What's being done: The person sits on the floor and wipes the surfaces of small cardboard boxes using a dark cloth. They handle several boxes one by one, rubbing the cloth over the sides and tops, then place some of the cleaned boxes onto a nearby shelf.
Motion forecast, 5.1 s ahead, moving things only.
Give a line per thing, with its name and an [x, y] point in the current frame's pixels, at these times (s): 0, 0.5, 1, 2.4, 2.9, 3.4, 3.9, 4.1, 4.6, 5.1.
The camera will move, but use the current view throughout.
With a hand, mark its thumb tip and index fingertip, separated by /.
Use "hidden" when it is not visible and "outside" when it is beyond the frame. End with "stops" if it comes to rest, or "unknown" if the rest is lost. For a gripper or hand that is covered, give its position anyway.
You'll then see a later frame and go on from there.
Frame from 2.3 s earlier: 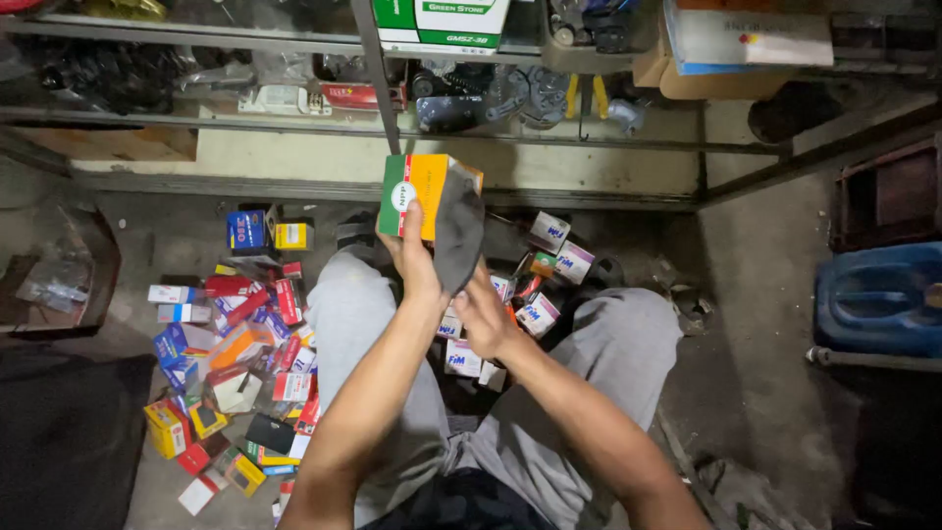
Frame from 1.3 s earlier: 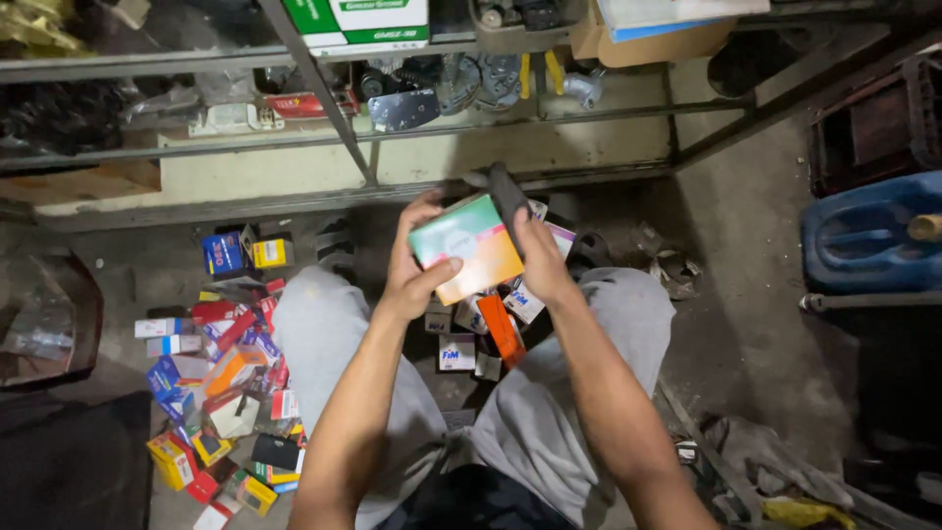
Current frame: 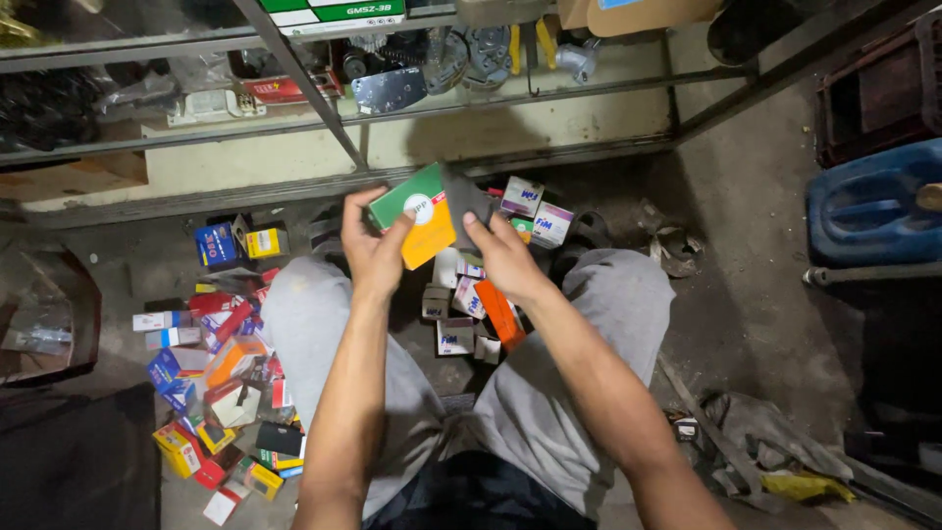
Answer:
green and orange cardboard box: [419, 215] [450, 234] [446, 228] [442, 238] [425, 233] [436, 232] [442, 224] [426, 221] [426, 241] [438, 226]
dark grey cloth: [467, 206] [501, 198] [489, 187] [485, 214] [467, 208] [489, 206] [497, 210] [480, 204] [475, 216] [493, 199]
left hand: [410, 214]/[387, 195] [435, 230]/[408, 193] [444, 225]/[415, 194] [437, 243]/[421, 207] [417, 237]/[406, 201] [406, 221]/[388, 194] [438, 236]/[405, 186] [412, 231]/[384, 186] [400, 254]/[392, 195] [426, 236]/[404, 188]
right hand: [469, 217]/[453, 206] [506, 191]/[481, 190] [491, 199]/[474, 192] [495, 216]/[479, 176] [465, 230]/[463, 184] [500, 194]/[475, 181] [502, 196]/[485, 177] [494, 211]/[486, 179] [489, 202]/[466, 192] [506, 202]/[491, 187]

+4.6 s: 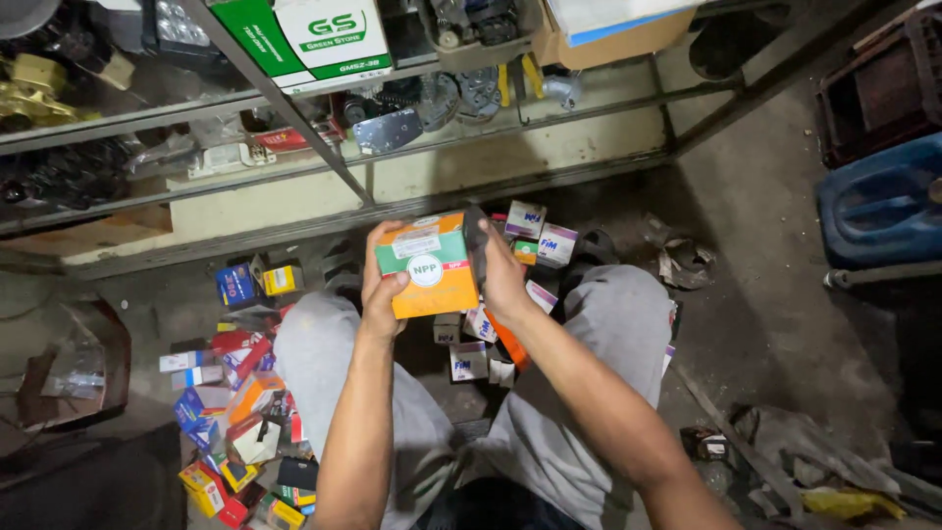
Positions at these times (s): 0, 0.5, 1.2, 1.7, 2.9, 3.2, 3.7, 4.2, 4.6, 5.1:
green and orange cardboard box: [428, 265] [440, 251] [432, 263] [439, 259] [438, 239] [428, 226] [428, 238] [428, 236] [433, 241] [477, 261]
dark grey cloth: [475, 241] [493, 225] [491, 242] [482, 237] [502, 219] [442, 250] [485, 220] [465, 245] [481, 244] [533, 248]
left hand: [404, 278]/[396, 222] [428, 260]/[408, 216] [394, 276]/[408, 211] [452, 275]/[400, 220] [402, 242]/[422, 224] [402, 241]/[429, 232] [405, 244]/[428, 222] [410, 244]/[429, 229] [417, 252]/[418, 233] [478, 307]/[450, 246]
right hand: [489, 228]/[467, 219] [505, 227]/[490, 214] [496, 221]/[459, 220] [491, 230]/[475, 216] [508, 220]/[487, 212] [445, 262]/[461, 219] [479, 222]/[480, 206] [459, 260]/[464, 233] [479, 247]/[467, 241] [536, 219]/[496, 228]

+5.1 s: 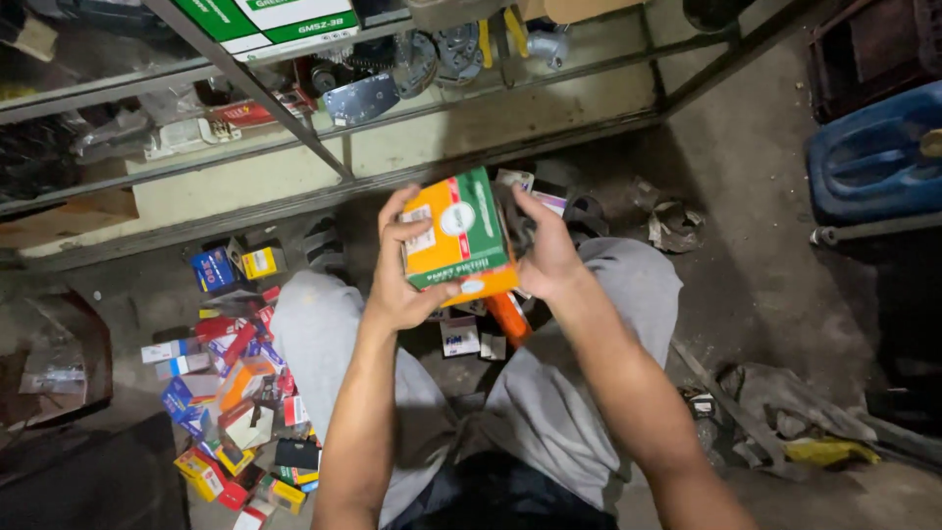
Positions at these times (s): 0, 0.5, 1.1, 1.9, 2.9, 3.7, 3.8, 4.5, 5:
green and orange cardboard box: [458, 236] [459, 218] [453, 230] [438, 246] [485, 268] [424, 238] [404, 232] [472, 274] [468, 301]
dark grey cloth: [515, 216] [514, 193] [554, 183] [467, 226] [522, 198] [491, 217] [477, 236] [504, 215] [487, 263]
left hand: [463, 283]/[427, 222] [411, 252]/[415, 191] [434, 252]/[411, 188] [441, 246]/[418, 196] [486, 275]/[460, 212] [423, 239]/[383, 204] [400, 231]/[363, 199] [474, 284]/[447, 208] [473, 306]/[399, 210]
right hand: [516, 186]/[475, 198] [523, 194]/[500, 192] [593, 181]/[562, 152] [473, 252]/[467, 196] [533, 198]/[516, 183] [490, 234]/[477, 211] [481, 248]/[468, 225] [519, 217]/[488, 207] [496, 282]/[489, 281]

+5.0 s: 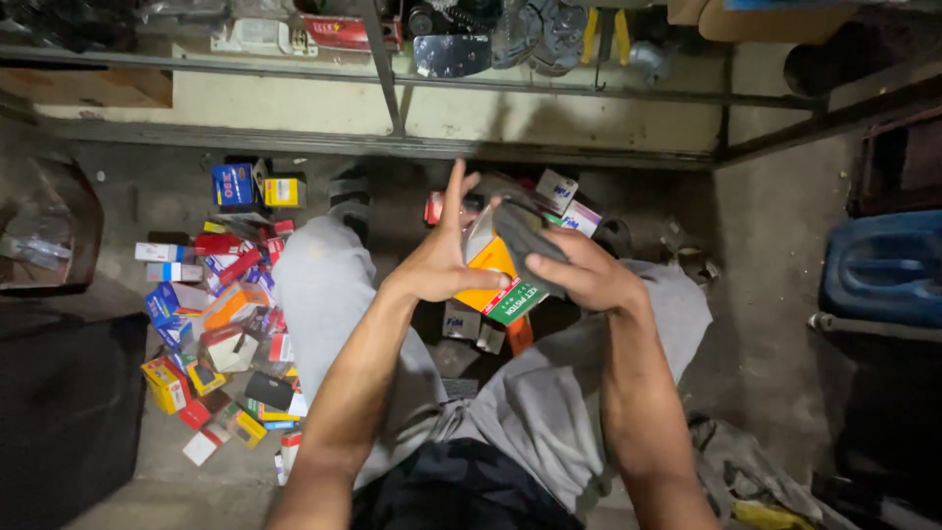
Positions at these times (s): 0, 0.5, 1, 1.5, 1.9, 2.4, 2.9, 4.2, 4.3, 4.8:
green and orange cardboard box: [500, 274] [514, 278] [512, 238] [485, 205] [493, 226] [483, 209] [507, 188] [456, 174] [471, 184] [498, 191]
dark grey cloth: [528, 241] [532, 207] [557, 189] [538, 201] [554, 190] [542, 197] [569, 189] [520, 197] [533, 193] [556, 213]
left hand: [505, 281]/[455, 163] [499, 304]/[486, 170] [510, 243]/[502, 179] [465, 201]/[443, 166] [470, 218]/[482, 179] [455, 202]/[472, 165] [496, 210]/[458, 154] [456, 183]/[415, 146] [475, 199]/[426, 151] [488, 224]/[447, 159]
right hand: [534, 263]/[524, 260] [542, 205]/[506, 190] [570, 188]/[534, 170] [540, 207]/[521, 197] [559, 196]/[549, 181] [554, 189]/[534, 179] [575, 187]/[550, 164] [523, 201]/[506, 193] [543, 192]/[519, 179] [549, 188]/[518, 174]

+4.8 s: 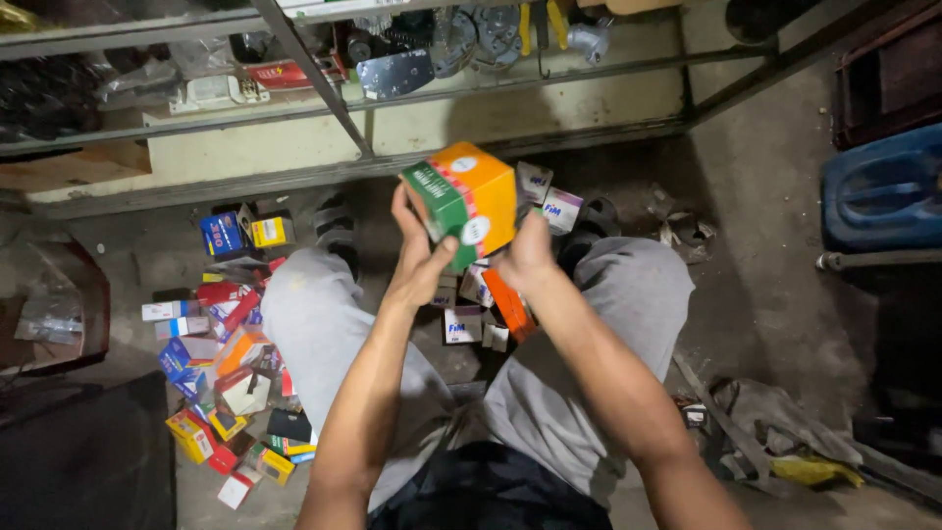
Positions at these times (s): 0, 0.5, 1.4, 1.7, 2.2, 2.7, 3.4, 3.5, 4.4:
green and orange cardboard box: [461, 203] [460, 218] [463, 217] [436, 226] [475, 238] [477, 252] [471, 242] [473, 231] [465, 215]
dark grey cloth: [523, 215] [516, 220] [524, 171] [481, 199] [499, 197] [469, 221] [513, 187] stops
left hand: [455, 237]/[406, 181] [467, 248]/[425, 210] [450, 247]/[428, 186] [442, 226]/[409, 177] [489, 260]/[440, 185] [502, 281]/[429, 188] [451, 232]/[439, 199] [434, 217]/[430, 187] [420, 219]/[440, 189]
right hand: [511, 192]/[479, 183] [501, 195]/[481, 198] [526, 179]/[508, 174] [491, 234]/[475, 205] [514, 208]/[496, 192] [477, 250]/[464, 220] [528, 194]/[489, 192] [524, 197]/[501, 189] [529, 185]/[488, 180]

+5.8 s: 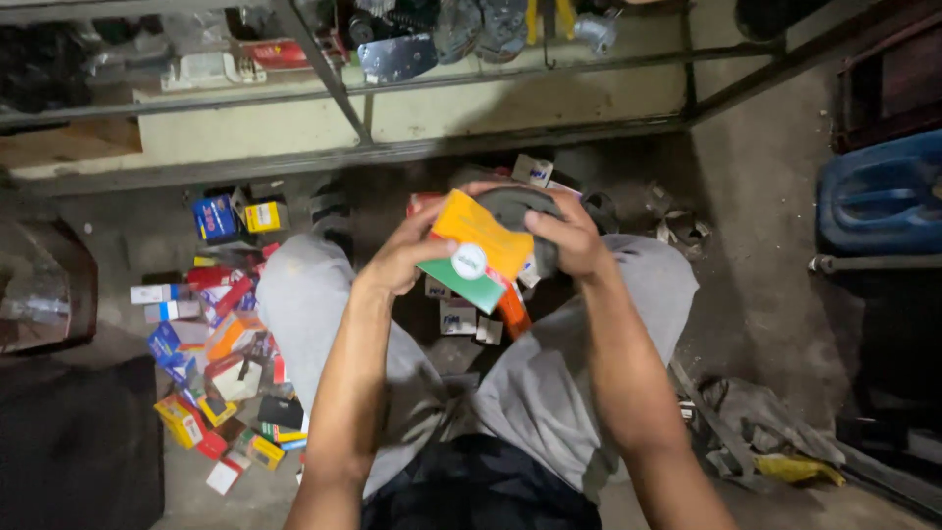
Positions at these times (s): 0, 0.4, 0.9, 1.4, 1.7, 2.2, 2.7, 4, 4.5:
green and orange cardboard box: [474, 252] [465, 261] [497, 227] [476, 212] [413, 189] [77, 129] outside outside outside
dark grey cloth: [525, 219] [489, 202] [508, 206] [527, 210] [468, 234] [474, 234] [449, 249] hidden hidden
left hand: [453, 251]/[468, 197] [437, 253]/[447, 178] [471, 241]/[456, 183] [495, 232]/[449, 211] [399, 198]/[395, 188] [32, 220]/[73, 140] outside unknown
right hand: [527, 219]/[483, 194] [496, 198]/[474, 189] [545, 198]/[511, 190] [528, 197]/[547, 175] [480, 253]/[467, 245] [490, 238]/[479, 232] [467, 251]/[452, 247] unknown

